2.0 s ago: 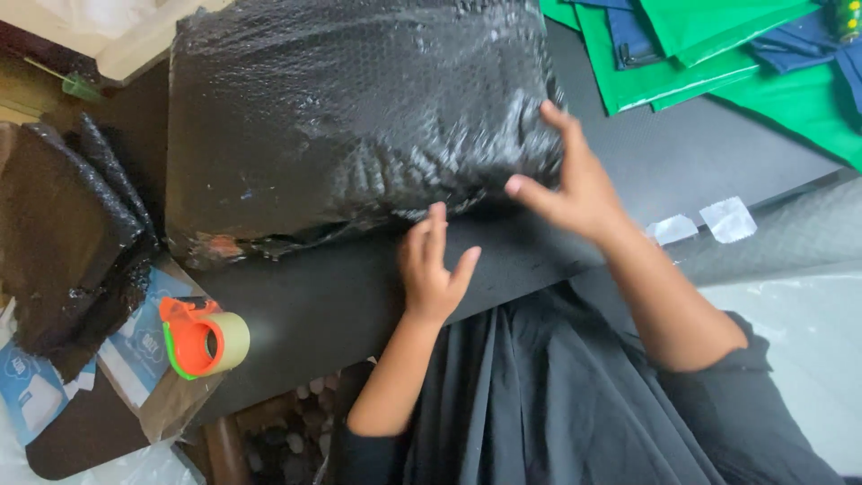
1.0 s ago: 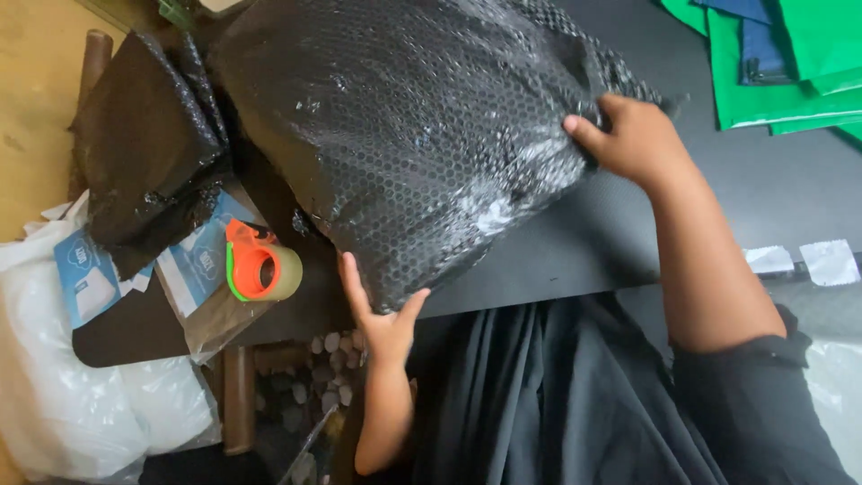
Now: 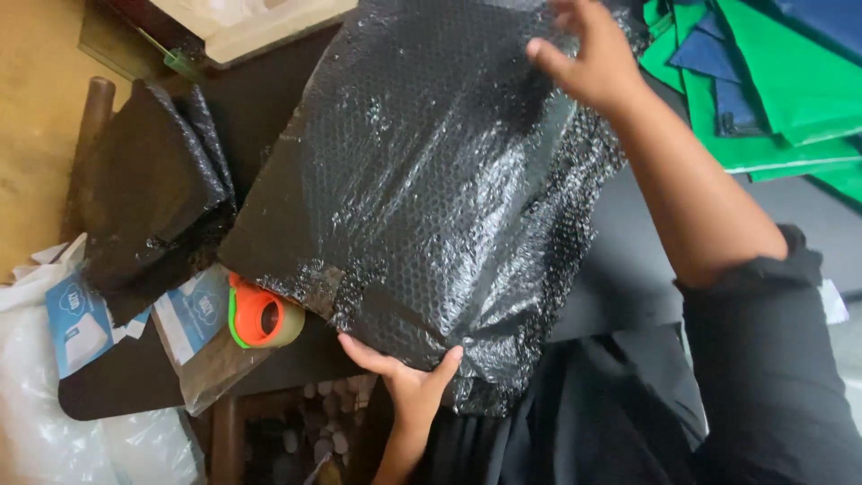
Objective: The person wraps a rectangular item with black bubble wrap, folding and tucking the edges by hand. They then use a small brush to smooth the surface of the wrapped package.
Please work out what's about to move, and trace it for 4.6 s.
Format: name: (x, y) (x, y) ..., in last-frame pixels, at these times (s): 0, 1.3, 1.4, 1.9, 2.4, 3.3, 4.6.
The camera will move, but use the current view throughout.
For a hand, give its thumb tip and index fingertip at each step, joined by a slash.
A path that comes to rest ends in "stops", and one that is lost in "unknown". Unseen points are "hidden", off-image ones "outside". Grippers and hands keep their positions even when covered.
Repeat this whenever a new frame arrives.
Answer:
black bubble-wrapped package: (431, 182) (488, 166) (484, 165) (492, 162) (488, 167) (495, 163) (497, 157)
left hand: (452, 346)/(345, 336) (453, 280)/(446, 235) (456, 264)/(476, 239) (456, 257)/(481, 242) (490, 278)/(494, 257) (476, 268)/(493, 243) (457, 251)/(463, 242)
right hand: (531, 52)/(554, 14) (698, 219)/(679, 181) (672, 215)/(677, 199) (549, 248)/(549, 246) (546, 259)/(553, 263) (520, 307)/(515, 292) (499, 229)/(501, 228)

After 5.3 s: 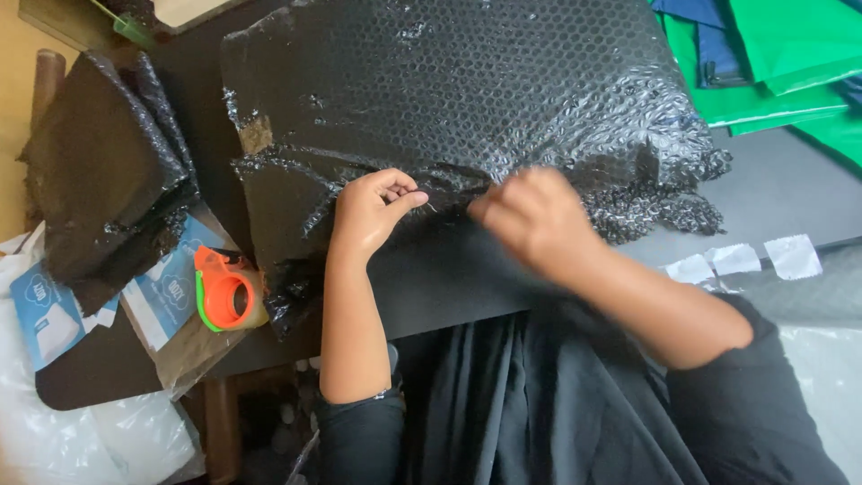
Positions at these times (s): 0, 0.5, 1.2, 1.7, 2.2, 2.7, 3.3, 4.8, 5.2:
left hand: (421, 198)/(416, 193) (425, 201)/(414, 198) (454, 220)/(444, 198) (452, 220)/(442, 198) (452, 222)/(441, 199) (451, 221)/(440, 200) (450, 227)/(443, 204) (446, 227)/(439, 198) (444, 228)/(436, 200)
right hand: (478, 216)/(474, 212) (494, 196)/(488, 195) (561, 194)/(555, 192) (515, 228)/(513, 209) (506, 218)/(495, 210) (485, 225)/(488, 209) (472, 241)/(483, 232) (501, 245)/(506, 235) (506, 203)/(502, 202)

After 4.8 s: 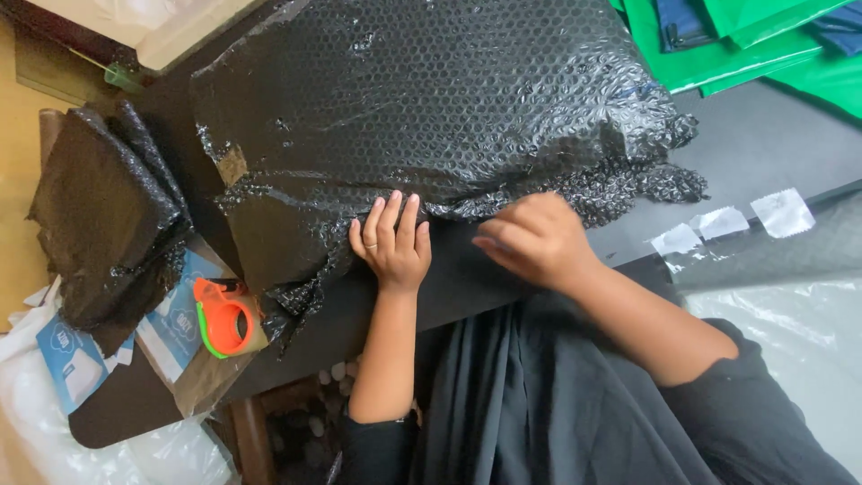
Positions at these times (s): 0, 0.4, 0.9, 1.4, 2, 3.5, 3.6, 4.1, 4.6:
black bubble-wrapped package: (424, 115) (431, 110) (418, 107) (422, 115) (413, 115) (424, 110) (425, 113) (425, 106) (444, 102)
piece of clear tape: (721, 222) (721, 222) (721, 222) (721, 222) (720, 218) hidden hidden (449, 153) (526, 128)
left hand: (427, 225)/(416, 198) (425, 227)/(414, 201) (418, 229)/(403, 209) (419, 228)/(404, 204) (424, 228)/(409, 205) (424, 227)/(413, 202) (425, 227)/(413, 201) (315, 271)/(283, 248) (364, 315)/(361, 294)
right hand: (480, 236)/(482, 226) (480, 194)/(476, 193) outside (776, 245)/(740, 242) (728, 223)/(729, 238) (424, 225)/(425, 205) (422, 223)/(420, 207) (424, 202)/(420, 186) (449, 257)/(438, 242)

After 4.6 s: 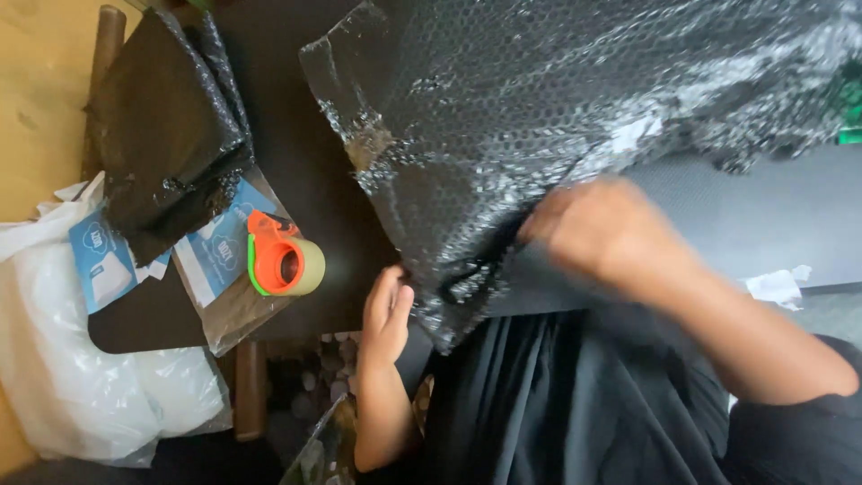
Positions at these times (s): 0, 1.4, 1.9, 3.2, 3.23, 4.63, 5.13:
black bubble-wrapped package: (559, 88) (554, 108) (556, 105) (539, 94) (542, 93) (532, 99) (528, 103)
piece of clear tape: outside outside outside outside outside (446, 247) (431, 230)
left hand: (411, 285)/(409, 264) (485, 292)/(485, 276) (461, 272)/(449, 264) (431, 256)/(419, 260) (431, 256)/(420, 261) (440, 251)/(425, 263) (439, 253)/(425, 261)
right hand: (529, 248)/(522, 231) (501, 309)/(515, 317) (455, 258)/(474, 263) outside outside (459, 266)/(461, 251) (441, 244)/(438, 208)

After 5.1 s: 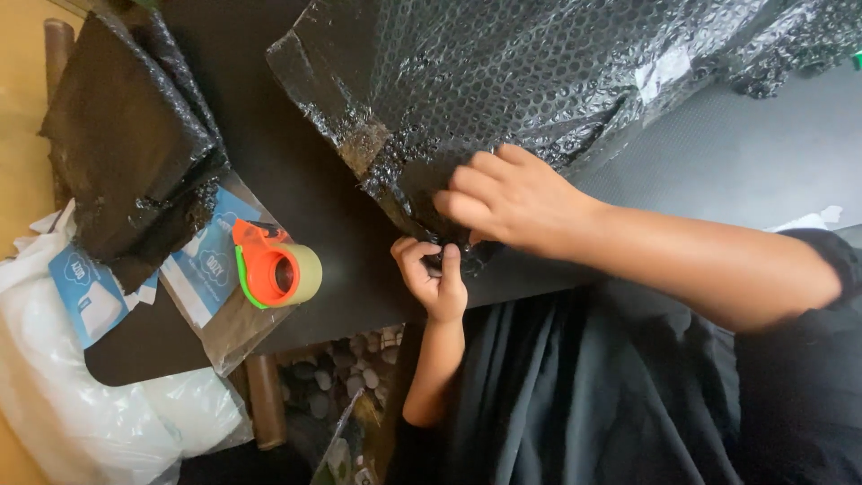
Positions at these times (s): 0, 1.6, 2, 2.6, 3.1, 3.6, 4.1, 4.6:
black bubble-wrapped package: (532, 67) (537, 50) (497, 46) (498, 52) (495, 54) (492, 56) (509, 54) (491, 64)
piece of clear tape: (663, 71) (508, 140) (480, 163) (446, 177) stops
piece of clear tape: (442, 222) (345, 192) (307, 189) (291, 178) stops
left hand: (452, 245)/(437, 255) (392, 249)/(390, 211) (401, 211)/(385, 176) (657, 253)/(710, 205) (599, 260)/(651, 220) (620, 229)/(616, 229) (638, 189)/(647, 188) (628, 227)/(632, 222)
right hand: (454, 237)/(447, 198) outside (739, 140)/(782, 117) (729, 250)/(780, 197) (700, 230)/(676, 204) (636, 269)/(643, 195) (690, 222)/(689, 222) (697, 181)/(735, 179)

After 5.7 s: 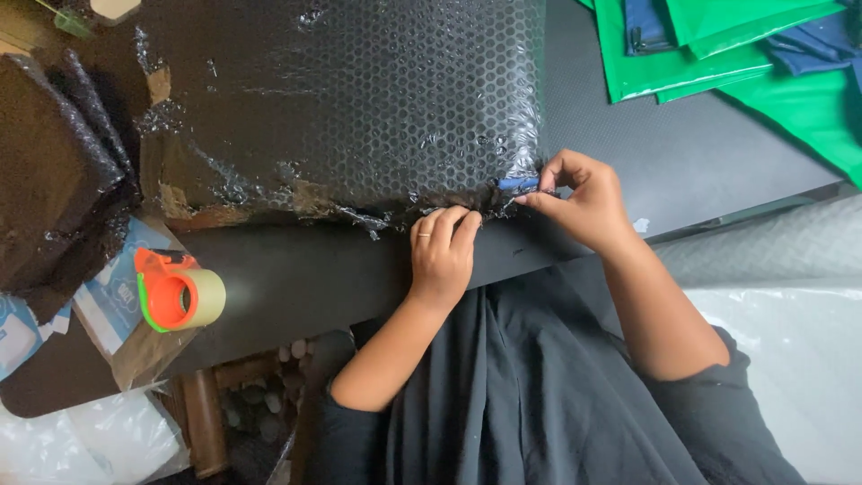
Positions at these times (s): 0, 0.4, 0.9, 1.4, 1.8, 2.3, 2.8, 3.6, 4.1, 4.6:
black bubble-wrapped package: (343, 101) (347, 99) (341, 100) (341, 104) (337, 111) (334, 115) (324, 121) (327, 108) (324, 95) (323, 92)
piece of clear tape: (640, 226) (640, 226) (640, 226) (640, 226) (620, 242) (583, 257) (529, 213) (474, 169) (492, 176) (500, 189)
left hand: (476, 220)/(479, 217) (470, 217)/(470, 210) (547, 245)/(543, 205) (564, 229)/(547, 189) (563, 231)/(549, 188) (570, 238)/(554, 185) (577, 222)/(555, 189) (584, 241)/(560, 207) (578, 264)/(561, 212) (434, 271)/(438, 248)
right hand: (523, 196)/(546, 187) (521, 198)/(544, 188) (552, 190)/(559, 160) (648, 192)/(651, 183) (621, 260)/(626, 266) (623, 247)/(631, 264) (489, 229)/(494, 228) (483, 184)/(494, 145) (497, 208)/(494, 161) (487, 216)/(488, 170)

